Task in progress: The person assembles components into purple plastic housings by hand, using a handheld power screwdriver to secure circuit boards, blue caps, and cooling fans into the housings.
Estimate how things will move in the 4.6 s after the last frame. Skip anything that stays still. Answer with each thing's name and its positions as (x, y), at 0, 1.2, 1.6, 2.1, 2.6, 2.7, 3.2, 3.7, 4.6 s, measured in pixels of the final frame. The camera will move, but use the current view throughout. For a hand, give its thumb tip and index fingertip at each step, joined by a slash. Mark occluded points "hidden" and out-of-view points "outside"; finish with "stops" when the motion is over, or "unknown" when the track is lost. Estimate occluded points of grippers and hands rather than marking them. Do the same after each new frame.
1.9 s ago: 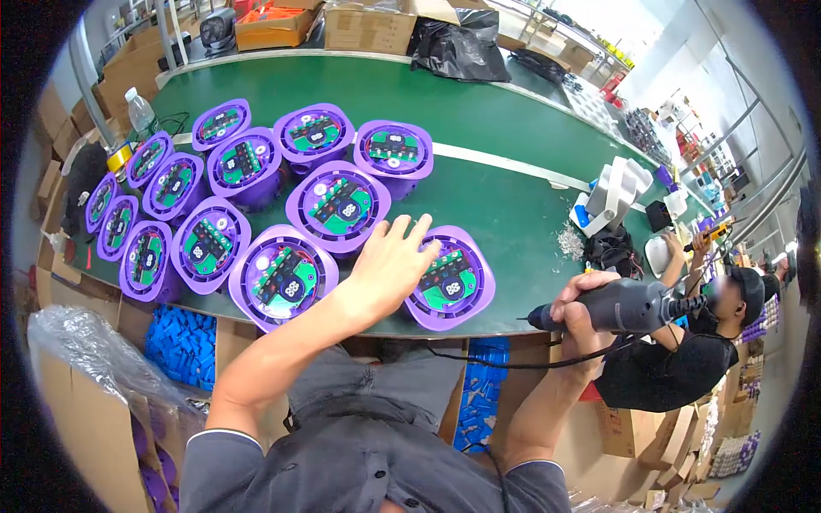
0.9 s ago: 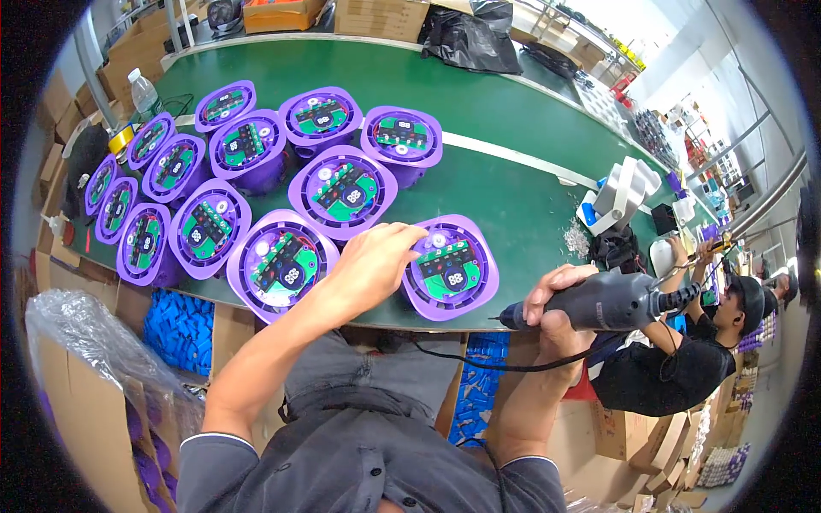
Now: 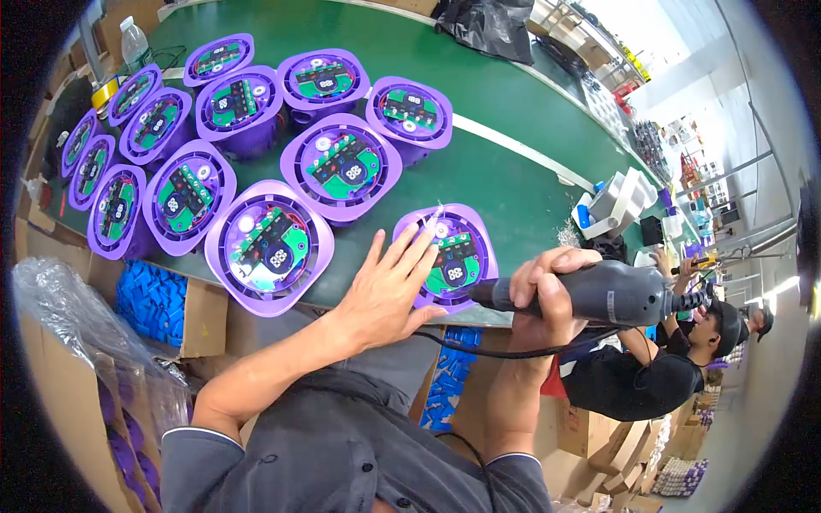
dark grey power screwdriver: (588, 292) (607, 306) (618, 272) (595, 241) (590, 232) (594, 236) (614, 266) (624, 294) (585, 349)
left hand: (439, 313)/(435, 247) (418, 302)/(434, 251) (460, 316)/(461, 262) unknown
right hand: (546, 276)/(566, 259) (571, 289)/(598, 270) (583, 248)/(602, 237) (556, 221)/(574, 210) (540, 215)/(560, 208) (538, 219)/(559, 212) (579, 245)/(597, 233) (584, 274)/(604, 258) (622, 364)/(548, 316)

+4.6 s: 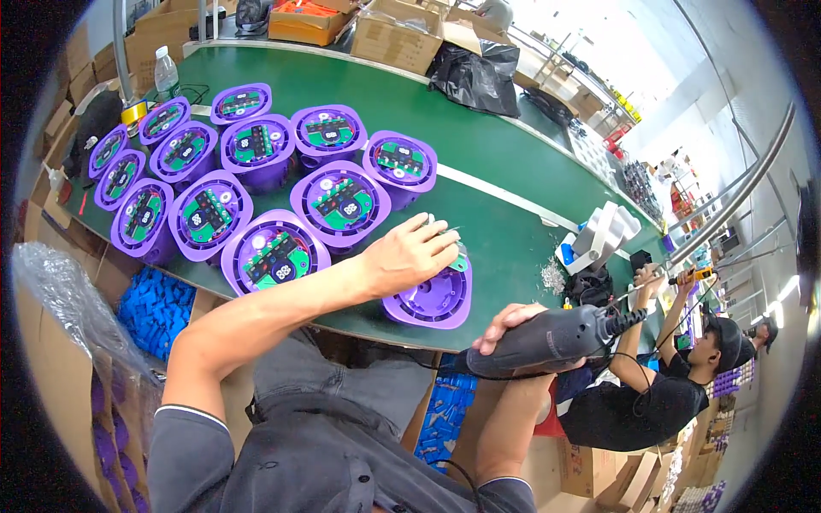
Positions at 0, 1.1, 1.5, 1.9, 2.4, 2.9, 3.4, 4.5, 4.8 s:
dark grey power screwdriver: (544, 341) (474, 233) (474, 233) (568, 213) (610, 336) (600, 342) (615, 349) (540, 333) (534, 326)
purple housing with circuit board and fan: (428, 282) (439, 276) (459, 266) (464, 273) (454, 267) (394, 301) (459, 290) (432, 288) (432, 286)
left hand: (439, 259)/(449, 247) (428, 316)/(447, 281) (471, 264)/(468, 247) (473, 260)/(470, 256) (415, 268)/(433, 264) (350, 290)/(363, 293) (425, 273)/(439, 277) (427, 319)/(465, 263) (428, 318)/(464, 262)
right hand: (589, 361)/(511, 318) (507, 276)/(493, 271) (514, 275)/(540, 251) (547, 228)/(598, 205) (590, 325)/(626, 312) (577, 346)/(610, 322) (595, 351)/(625, 327) (496, 315)/(525, 305) (493, 308)/(520, 297)

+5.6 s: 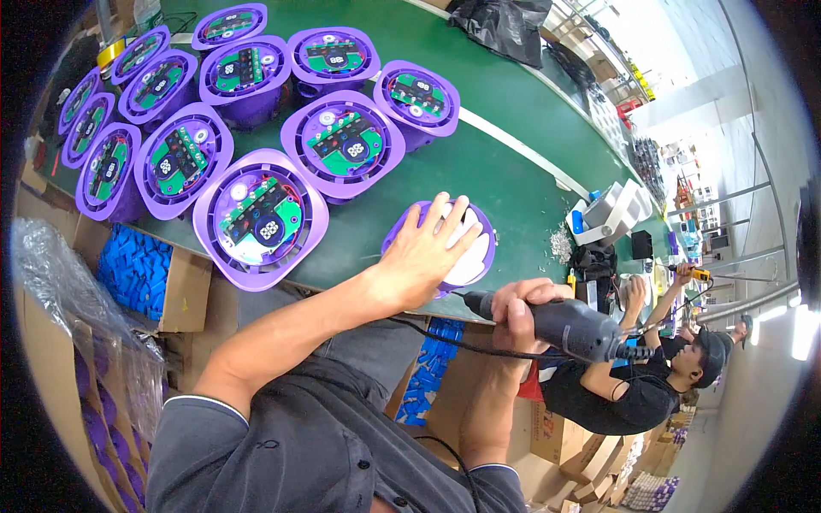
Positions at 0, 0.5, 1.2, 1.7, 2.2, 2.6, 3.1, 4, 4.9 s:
dark grey power screwdriver: (552, 322) (566, 325) (556, 316) (556, 315) (591, 315) (584, 301) (571, 309) (561, 297) (591, 302)
left hand: (434, 280)/(480, 224) (434, 277)/(479, 223) (436, 270)/(476, 225) (436, 278)/(479, 225) (425, 282)/(484, 225) (454, 275)/(492, 221) (447, 282)/(494, 241) (447, 283)/(495, 242) (464, 288)/(494, 228)
right hand: (510, 300)/(542, 296) (535, 307)/(560, 298) (522, 298)/(547, 288) (512, 298)/(542, 293) (558, 296)/(581, 286) (541, 287)/(569, 276) (526, 291)/(554, 282) (509, 280)/(536, 272) (553, 284)/(575, 272)

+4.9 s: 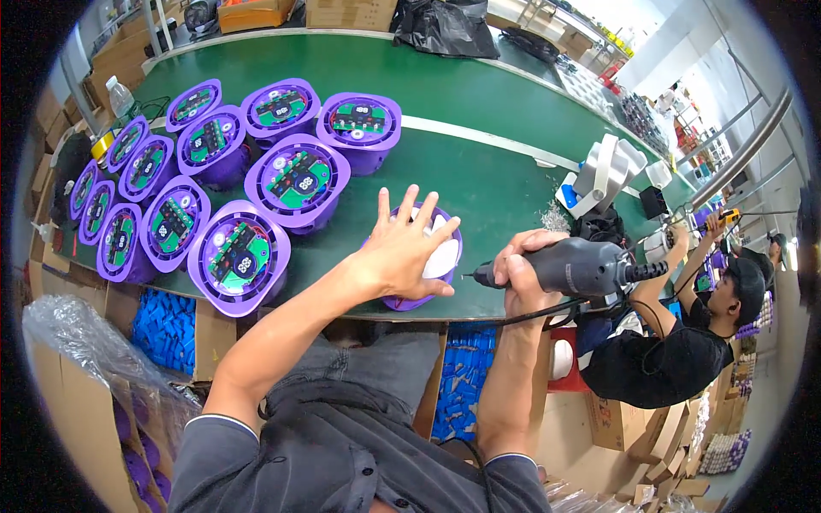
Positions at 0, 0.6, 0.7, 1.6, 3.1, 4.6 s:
dark grey power screwdriver: (559, 268) (549, 256) (549, 254) (544, 244) (522, 249) (523, 247)
left hand: (441, 287)/(457, 221) (437, 284)/(456, 225) (436, 284)/(456, 226) (449, 285)/(443, 204) unknown
right hand: (507, 258)/(532, 239) (500, 244)/(525, 230) (499, 243)/(523, 229) (502, 243)/(527, 227) (475, 249)/(498, 233) (475, 242)/(495, 230)

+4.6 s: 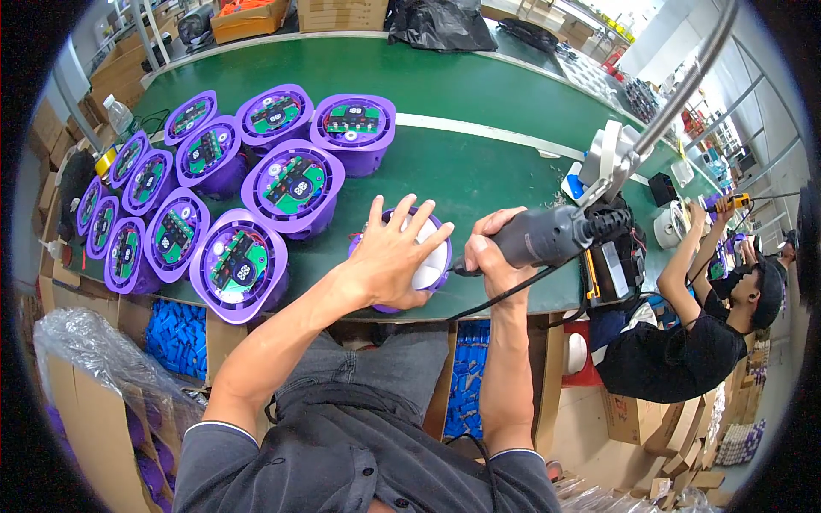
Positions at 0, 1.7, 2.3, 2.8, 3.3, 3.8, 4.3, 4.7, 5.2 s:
dark grey power screwdriver: (526, 241) (378, 175) (378, 175) (378, 175) (256, 207) (422, 179) stops
purple housing with circuit board and fan: (403, 259) (394, 266) (484, 137) (497, 101) (464, 89) (501, 95) stops
left hand: (421, 289)/(448, 225) (378, 268)/(354, 231) (461, 99)/(446, 108) (487, 80)/(447, 54) (233, 250)/(211, 165) (293, 348)/(248, 260) (293, 336)/(241, 261) (200, 348)/(169, 311) (197, 334)/(181, 306)
right hand: (470, 240)/(491, 226) (511, 251)/(495, 230) (521, 129)/(503, 134) (509, 117)/(489, 112) (469, 85)/(490, 100) (447, 203)/(457, 177) (367, 255)/(381, 223) (503, 185)/(514, 176) (436, 174)/(438, 157)

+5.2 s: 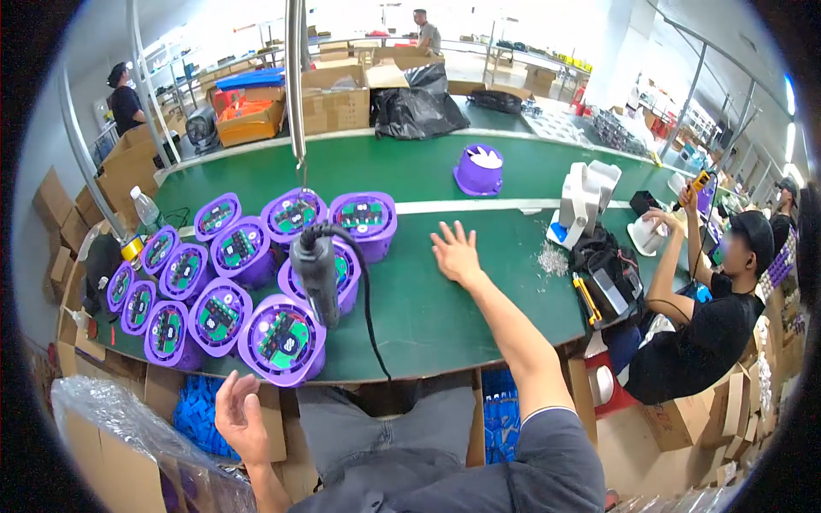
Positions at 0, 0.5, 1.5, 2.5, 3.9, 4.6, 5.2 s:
dark grey power screwdriver: (318, 276) (318, 276) (318, 276) (318, 276) (432, 265) (570, 276) (557, 264)
purple housing with circuit board: (363, 222) (363, 222) (363, 222) (363, 222) (363, 222) (368, 221) (448, 312)
left hand: (250, 395)/(233, 372) (225, 406)/(215, 388) (221, 410)/(213, 399) (230, 406)/(225, 398) (413, 337)/(401, 311) (369, 204)/(351, 192) (459, 287)/(456, 258)
right hand: (436, 251)/(435, 236) (480, 265)/(486, 250) (421, 216)/(436, 204) (507, 284)/(508, 271) (395, 302)/(406, 248) (537, 297)/(557, 257) (521, 275)/(537, 245)

